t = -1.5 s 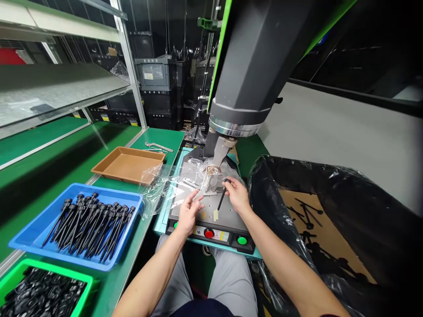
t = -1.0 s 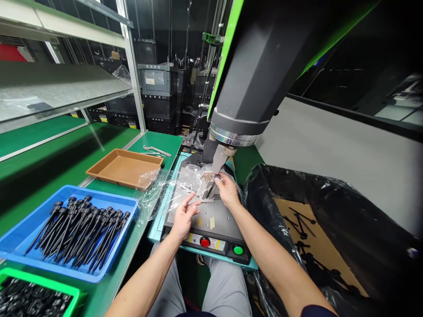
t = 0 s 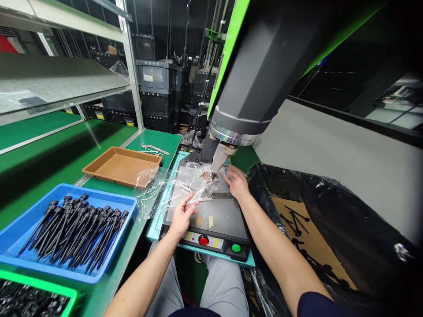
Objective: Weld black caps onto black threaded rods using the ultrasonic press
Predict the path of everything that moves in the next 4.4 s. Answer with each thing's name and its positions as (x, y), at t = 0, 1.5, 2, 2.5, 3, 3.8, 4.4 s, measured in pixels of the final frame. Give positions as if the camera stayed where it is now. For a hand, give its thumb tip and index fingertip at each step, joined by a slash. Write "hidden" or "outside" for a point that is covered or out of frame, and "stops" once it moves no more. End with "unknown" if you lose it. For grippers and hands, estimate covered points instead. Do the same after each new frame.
clear plastic film sheet: (182, 183) (192, 188) (192, 187) (192, 186) stops
left hand: (196, 204)/(194, 194) (198, 209)/(196, 200) (194, 210)/(191, 201) (189, 208)/(185, 199) (187, 209)/(183, 201) (180, 210)/(177, 204) (179, 210)/(176, 204)
right hand: (229, 172)/(230, 167) (244, 192)/(245, 189) (242, 193)/(241, 192) (240, 194)/(239, 193) (238, 196)/(236, 196) (236, 202)/(237, 202) (241, 216)/(243, 216)

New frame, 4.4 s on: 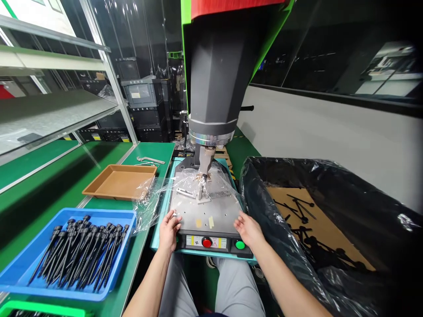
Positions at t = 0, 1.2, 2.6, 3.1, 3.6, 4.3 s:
left hand: (176, 216)/(173, 211) (177, 217)/(174, 214) (174, 240)/(165, 228) (173, 226)/(165, 217) (183, 214)/(183, 211) (173, 208)/(175, 209)
right hand: (238, 212)/(240, 212) (208, 201)/(207, 187) (240, 246)/(252, 232) (245, 243)/(252, 232) (196, 229)/(195, 226) (206, 184)/(208, 177)

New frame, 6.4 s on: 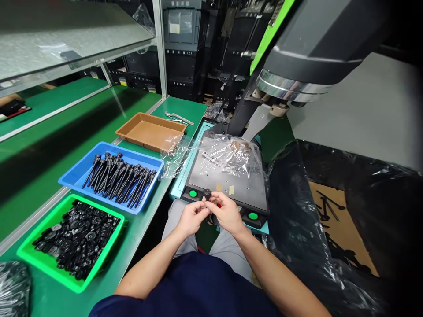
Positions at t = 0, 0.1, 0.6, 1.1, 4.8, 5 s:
black threaded rod: (208, 201) (207, 201) (199, 204) (194, 210) hidden hidden
small black cap: hidden hidden hidden hidden (197, 200) (207, 205)
left hand: (211, 209)/(211, 211) (209, 209)/(210, 209) (203, 213)/(203, 214) (198, 218)/(201, 216) (202, 206)/(199, 198) (210, 210)/(208, 201)
right hand: (206, 202)/(206, 196) (205, 203)/(206, 198) (196, 205)/(199, 203) (194, 213)/(193, 215) unknown

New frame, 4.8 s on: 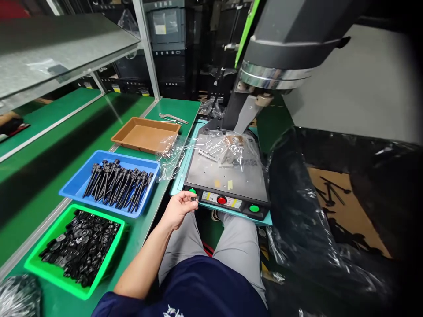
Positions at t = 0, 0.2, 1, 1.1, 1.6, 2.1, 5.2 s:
black threaded rod: hidden hidden (220, 228) (219, 226) (241, 238) (246, 205) hidden
small black cap: (194, 199) (203, 203) (212, 220) (212, 220) (228, 210) (239, 184) hidden
left hand: (198, 204)/(196, 196) (206, 208)/(205, 199) (214, 226)/(215, 215) (216, 226)/(215, 214) (231, 214)/(233, 206) (222, 174)/(223, 177) (220, 167)/(221, 167)

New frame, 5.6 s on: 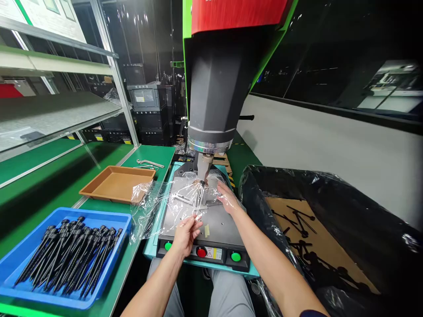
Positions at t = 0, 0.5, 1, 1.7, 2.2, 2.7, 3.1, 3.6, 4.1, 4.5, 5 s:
black threaded rod: (200, 195) (200, 195) (200, 195) (200, 195) (200, 195) (200, 195) (200, 195) (200, 195) (199, 191) (201, 224) (204, 252)
small black cap: (202, 183) hidden hidden hidden hidden hidden hidden hidden (201, 183) (207, 209) (208, 233)
left hand: (194, 217)/(195, 215) (197, 218)/(198, 216) (188, 235)/(188, 233) (168, 244)/(159, 239) (166, 245)/(160, 237) (151, 223)/(152, 221) (183, 226)/(178, 215) (179, 207)/(181, 201) (180, 205)/(183, 199) (180, 209)/(183, 205) (201, 266)/(200, 260)
right hand: (218, 185)/(217, 181) (222, 187)/(222, 187) (236, 227)/(237, 225) (238, 254)/(246, 244) (238, 255)/(247, 244) unknown

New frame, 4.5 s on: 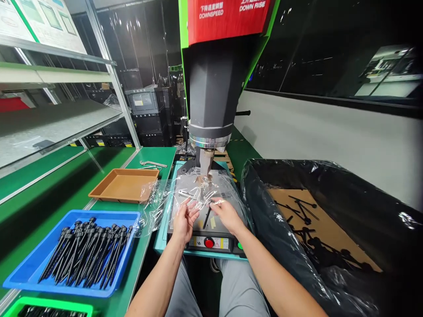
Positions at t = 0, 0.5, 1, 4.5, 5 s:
black threaded rod: (208, 215) (212, 238) (204, 242) hidden hidden
small black cap: (212, 202) (216, 223) (206, 228) hidden hidden
left hand: (186, 203)/(189, 199) (210, 251)/(210, 247) (204, 255)/(206, 254) outside/(59, 310) outside
right hand: (210, 201)/(209, 199) (218, 226)/(213, 221) (203, 245)/(199, 242) unknown

